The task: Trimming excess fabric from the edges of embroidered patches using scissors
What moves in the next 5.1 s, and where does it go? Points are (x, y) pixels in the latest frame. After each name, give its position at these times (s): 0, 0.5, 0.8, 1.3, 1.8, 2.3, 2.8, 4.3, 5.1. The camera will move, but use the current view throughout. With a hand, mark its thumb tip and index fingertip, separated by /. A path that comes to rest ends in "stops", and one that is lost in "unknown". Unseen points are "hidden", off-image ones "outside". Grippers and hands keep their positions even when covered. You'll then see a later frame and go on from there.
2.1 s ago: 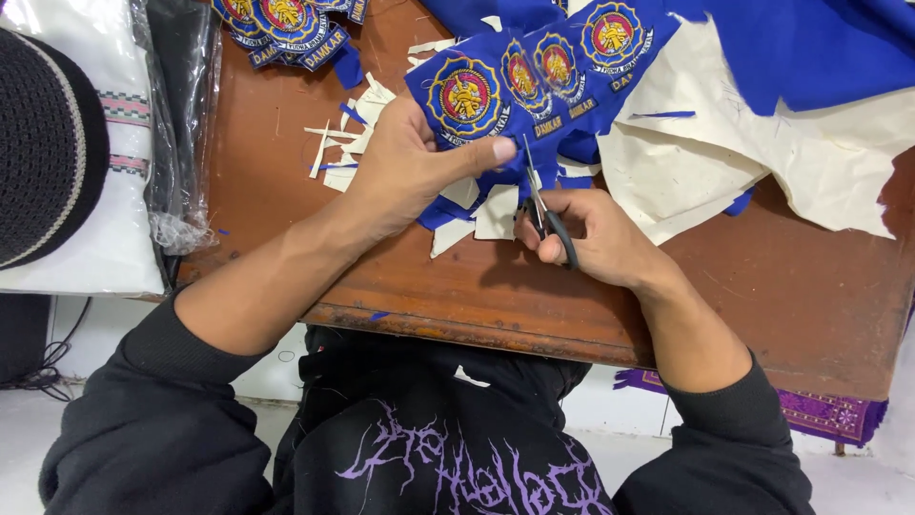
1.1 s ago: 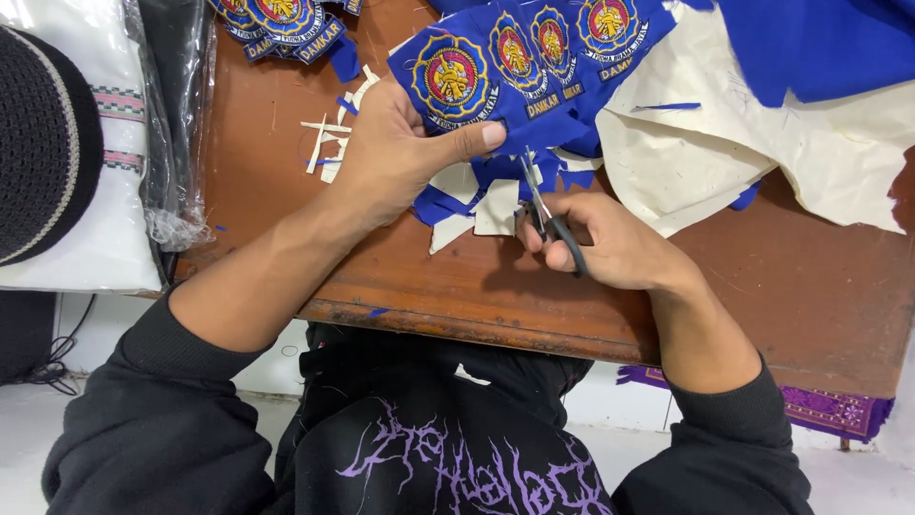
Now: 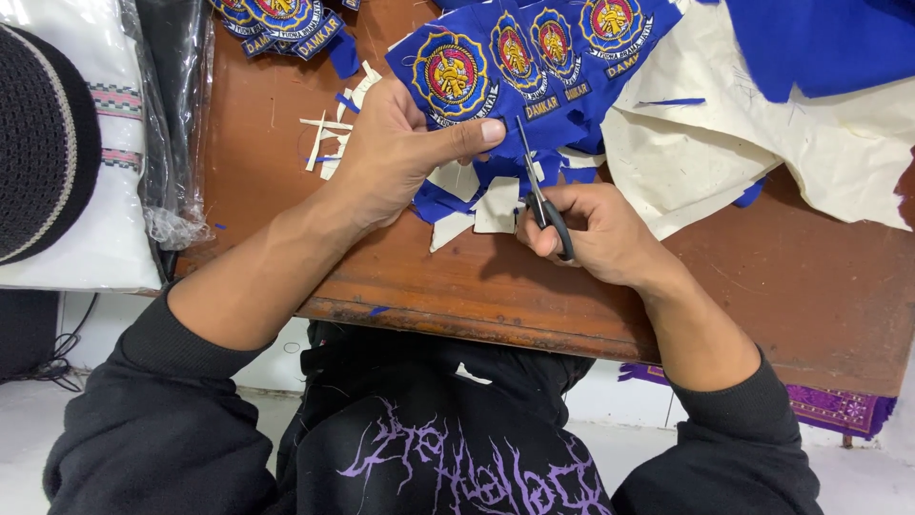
blue fabric strip of embroidered patches: (532, 64) (541, 73) (537, 73) (532, 73) (533, 80) (533, 88) (530, 97) (532, 125) (532, 127)
left hand: (503, 131)/(496, 88) (515, 149)/(509, 124) (510, 143)/(510, 112) (497, 116)/(494, 88) (491, 125)/(485, 75) (494, 131)/(492, 75) (498, 145)/(503, 89) (502, 170)/(520, 104) (495, 149)/(513, 133)
right hand: (533, 243)/(542, 249) (547, 241)/(537, 248) (535, 240)/(543, 245) (513, 236)/(530, 238) (513, 243)/(528, 245) (532, 246)/(542, 249) (540, 249)/(553, 256) (546, 254)/(559, 261) (538, 254)/(533, 251)

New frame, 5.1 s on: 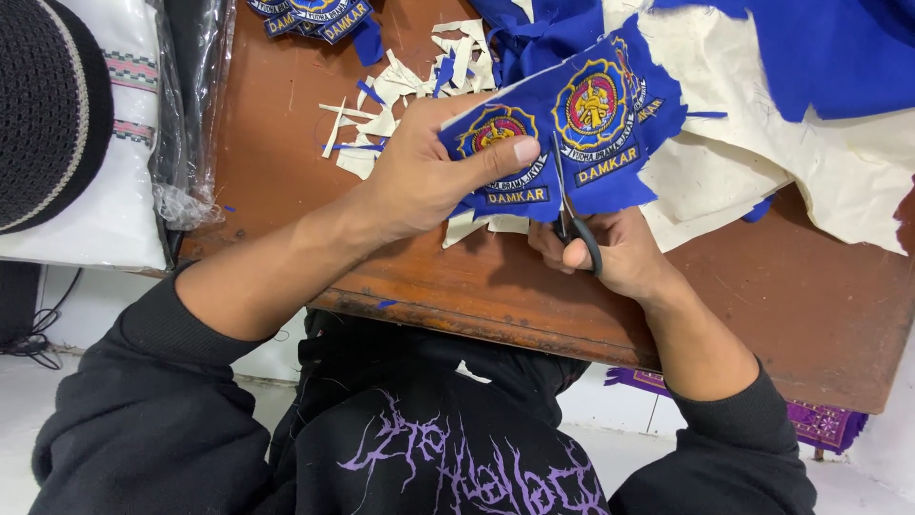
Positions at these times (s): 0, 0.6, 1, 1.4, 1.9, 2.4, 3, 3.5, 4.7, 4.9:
black-handled scissors: (568, 217) (562, 230) (570, 225) (570, 224) (569, 224) (570, 221) (572, 238) (599, 254) (609, 254) (612, 255)
blue fabric strip of embroidered patches: (569, 129) (571, 142) (577, 144) (575, 142) (576, 142) (570, 148) (558, 150) (569, 171) (578, 173) (582, 174)
left hand: (532, 149)/(547, 134) (537, 165)/(566, 143) (537, 165)/(572, 123) (539, 169)/(576, 121) (538, 170)/(573, 125) (536, 182)/(568, 143) (508, 149)/(511, 108) (504, 214)/(572, 150) (522, 236)/(587, 143) (525, 240)/(591, 148)
right hand: (567, 256)/(554, 253) (533, 249)/(542, 212) (542, 249)/(564, 241) (557, 256)/(541, 216) (557, 256)/(534, 199) (567, 260)/(565, 253) (552, 263)/(558, 251) (572, 271)/(593, 267) (589, 268)/(594, 263) (591, 268)/(549, 199)

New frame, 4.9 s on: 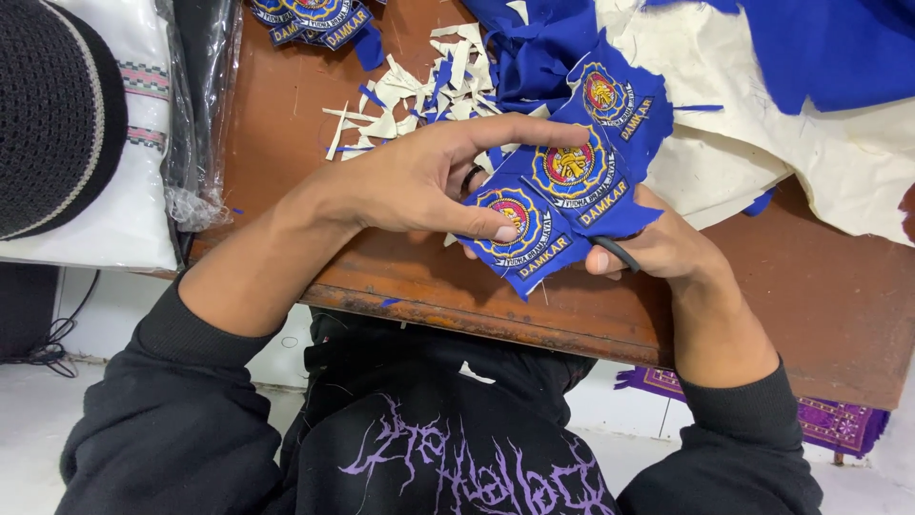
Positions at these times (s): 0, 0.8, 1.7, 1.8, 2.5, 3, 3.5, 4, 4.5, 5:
black-handled scissors: (609, 248) (620, 265) (622, 268) (620, 268) (575, 229) (572, 215) (588, 204) (660, 150) (642, 164) (723, 80)
blue fabric strip of embroidered patches: (575, 166) (582, 181) (589, 189) (589, 188) (611, 149) (531, 67) (508, 124) (516, 191) (557, 256) (603, 74)
single embroidered DAMKAR patch: hidden hidden hidden hidden (522, 251) (464, 208) (409, 167) (440, 175) (528, 258) (504, 136)
left hand: (519, 230)/(582, 140) (520, 245)/(587, 160) (525, 255)/(594, 171) (527, 257)/(594, 173) (527, 245)/(591, 148) (455, 107)/outside (411, 162)/(425, 93) (485, 146)/(495, 112) (561, 231)/(571, 214) (529, 138)/(511, 123)
right hand: (588, 261)/(547, 195) (582, 262)/(565, 230) (583, 262)/(552, 195) (583, 263)/(551, 189) (592, 260)/(552, 159) (561, 250)/(579, 257) (579, 236)/(589, 255) (624, 193)/(583, 183) (651, 200)/(567, 192) (722, 48)/(728, 82)

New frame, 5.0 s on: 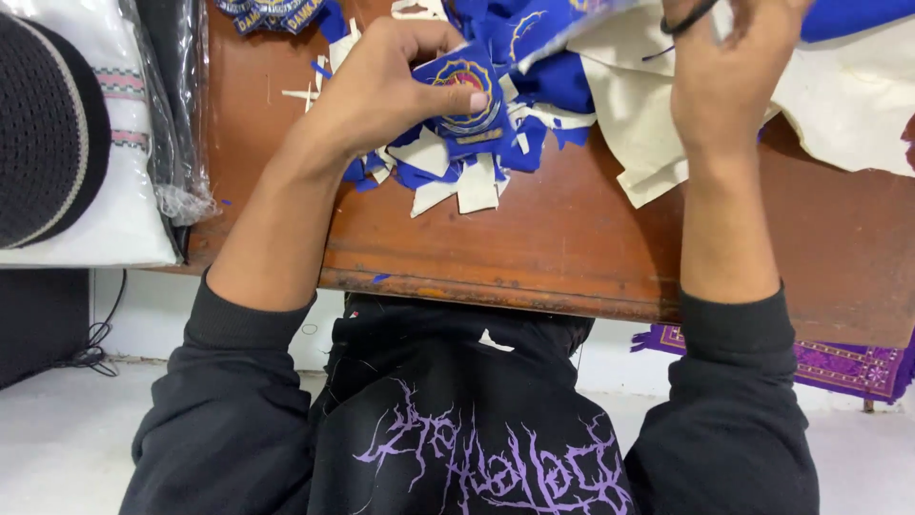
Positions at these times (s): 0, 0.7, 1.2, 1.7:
black-handled scissors: (686, 17) (537, 166) (533, 158) (595, 104)
blue fabric strip of embroidered patches: (565, 26) (604, 31) stops
single embroidered DAMKAR patch: (465, 100) (468, 87) (470, 91) (459, 47)
left hand: (490, 99)/(470, 86) (470, 91)/(473, 80) (465, 97)/(479, 84) (470, 13)/(454, 8)
right hand: outside/(690, 18) (561, 190)/(552, 223) (536, 188)/(552, 207) (557, 146)/(534, 114)

